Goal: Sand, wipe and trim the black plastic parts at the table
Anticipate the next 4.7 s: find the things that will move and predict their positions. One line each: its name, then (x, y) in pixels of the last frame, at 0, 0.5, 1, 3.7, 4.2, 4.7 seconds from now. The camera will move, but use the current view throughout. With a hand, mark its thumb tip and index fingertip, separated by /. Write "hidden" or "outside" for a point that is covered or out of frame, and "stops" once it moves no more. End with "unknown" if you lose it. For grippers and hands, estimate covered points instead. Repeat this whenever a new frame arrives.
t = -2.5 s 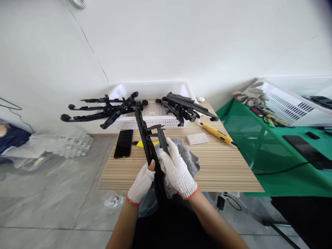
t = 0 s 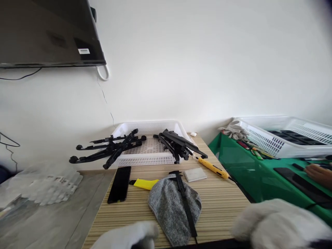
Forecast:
long black plastic part: hidden (234, 142) (189, 135) hidden hidden hidden
long black plastic part: (121, 148) (121, 148) (121, 148) hidden outside outside

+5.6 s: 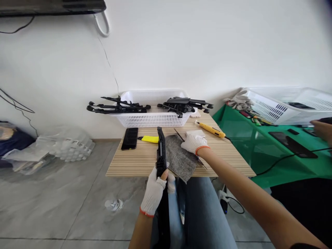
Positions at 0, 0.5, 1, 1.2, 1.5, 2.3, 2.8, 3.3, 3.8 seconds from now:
black caliper: (188, 145) (184, 138) (175, 132) (175, 130) (172, 129) (174, 130) (174, 134) (176, 133) (176, 150)
right hand: (184, 144)/(187, 141) (188, 139)/(186, 136) (178, 136)/(177, 123) (176, 133)/(176, 122) (173, 132)/(172, 122) (177, 134)/(174, 123) (178, 134)/(182, 134) (175, 136)/(182, 136) (178, 151)/(181, 147)

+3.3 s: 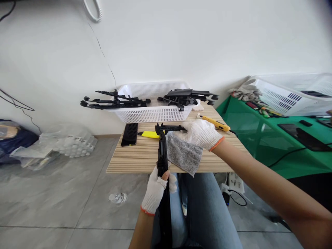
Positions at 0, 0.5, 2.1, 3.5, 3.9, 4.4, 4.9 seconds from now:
long black plastic part: (164, 185) (164, 185) hidden (163, 163) (158, 164) (154, 156) (148, 152)
black caliper: (176, 128) (178, 145) (184, 144) (170, 131) (151, 137) (151, 120) (166, 129)
right hand: (176, 131)/(183, 130) (179, 147)/(182, 142) (183, 145)/(184, 123) (172, 135)/(171, 125) (153, 137)/(156, 133) (151, 125)/(155, 121) (165, 133)/(167, 123)

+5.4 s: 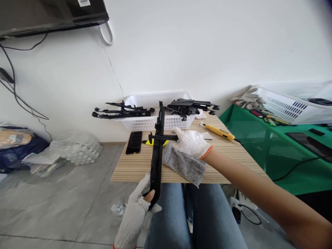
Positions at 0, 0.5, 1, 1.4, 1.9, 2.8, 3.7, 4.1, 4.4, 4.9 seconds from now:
long black plastic part: (157, 156) (159, 154) (161, 151) (161, 151) (162, 150) (164, 149) (165, 146) (164, 146) (163, 145) (162, 144)
black caliper: (172, 138) (174, 138) (177, 137) (178, 137) (179, 144) (180, 144) (181, 160) (181, 158) (181, 162) (179, 164)
left hand: (157, 187)/(153, 172) (156, 187)/(153, 174) (158, 191)/(153, 174) (162, 193)/(150, 171) (161, 192)/(147, 171) (164, 191)/(152, 171) (162, 185)/(155, 178) (164, 189)/(156, 178) (163, 186)/(154, 176) (160, 185)/(150, 178)
right hand: (172, 140)/(173, 132) (175, 141)/(173, 127) (181, 141)/(178, 126) (180, 141)/(179, 125) (179, 146)/(179, 125) (180, 147)/(179, 129) (184, 162)/(179, 148) (181, 161)/(179, 146) (182, 163)/(177, 147) (181, 166)/(180, 159)

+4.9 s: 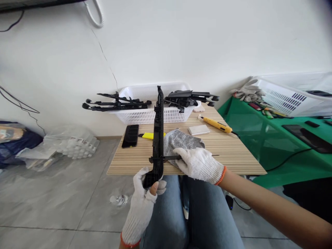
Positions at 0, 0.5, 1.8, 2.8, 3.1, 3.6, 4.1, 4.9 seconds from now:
long black plastic part: (158, 138) (159, 138) (160, 136) (148, 137) (149, 136) (144, 127) (142, 112) (150, 115)
black caliper: (175, 158) (176, 158) (206, 139) stops
yellow utility knife: (148, 136) (148, 136) (148, 136) (148, 136) (157, 133) (160, 139) (180, 146) (177, 150)
left hand: (156, 178)/(146, 171) (158, 180)/(150, 172) (160, 177)/(155, 168) (155, 177)/(149, 169) (155, 176)/(150, 168) (144, 160)/(140, 158) (149, 139)/(146, 140) (160, 156)/(159, 145)
right hand: (177, 159)/(176, 152) (177, 159)/(178, 155) (208, 139)/(211, 141) (153, 140)/(154, 134) (157, 136)/(154, 129) (164, 144)/(164, 139) (182, 154)/(175, 152) (175, 157)/(174, 158)

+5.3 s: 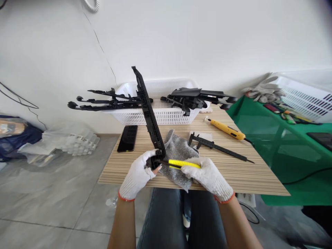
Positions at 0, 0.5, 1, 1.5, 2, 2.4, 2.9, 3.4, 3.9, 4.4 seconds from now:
long black plastic part: (148, 118) (150, 115) (153, 114) (153, 114) (154, 115) (154, 115) (158, 115) stops
yellow utility knife: (182, 164) (182, 163) (187, 158) (185, 165) (189, 160) (188, 162) (187, 169) (186, 164) (188, 161) (184, 164)
right hand: (179, 167)/(179, 168) (179, 166)/(179, 166) (183, 164)/(181, 164) (183, 167)/(181, 166) (183, 165)/(180, 161) (183, 168)/(180, 161) (181, 171)/(179, 162) (181, 167)/(179, 158) stops

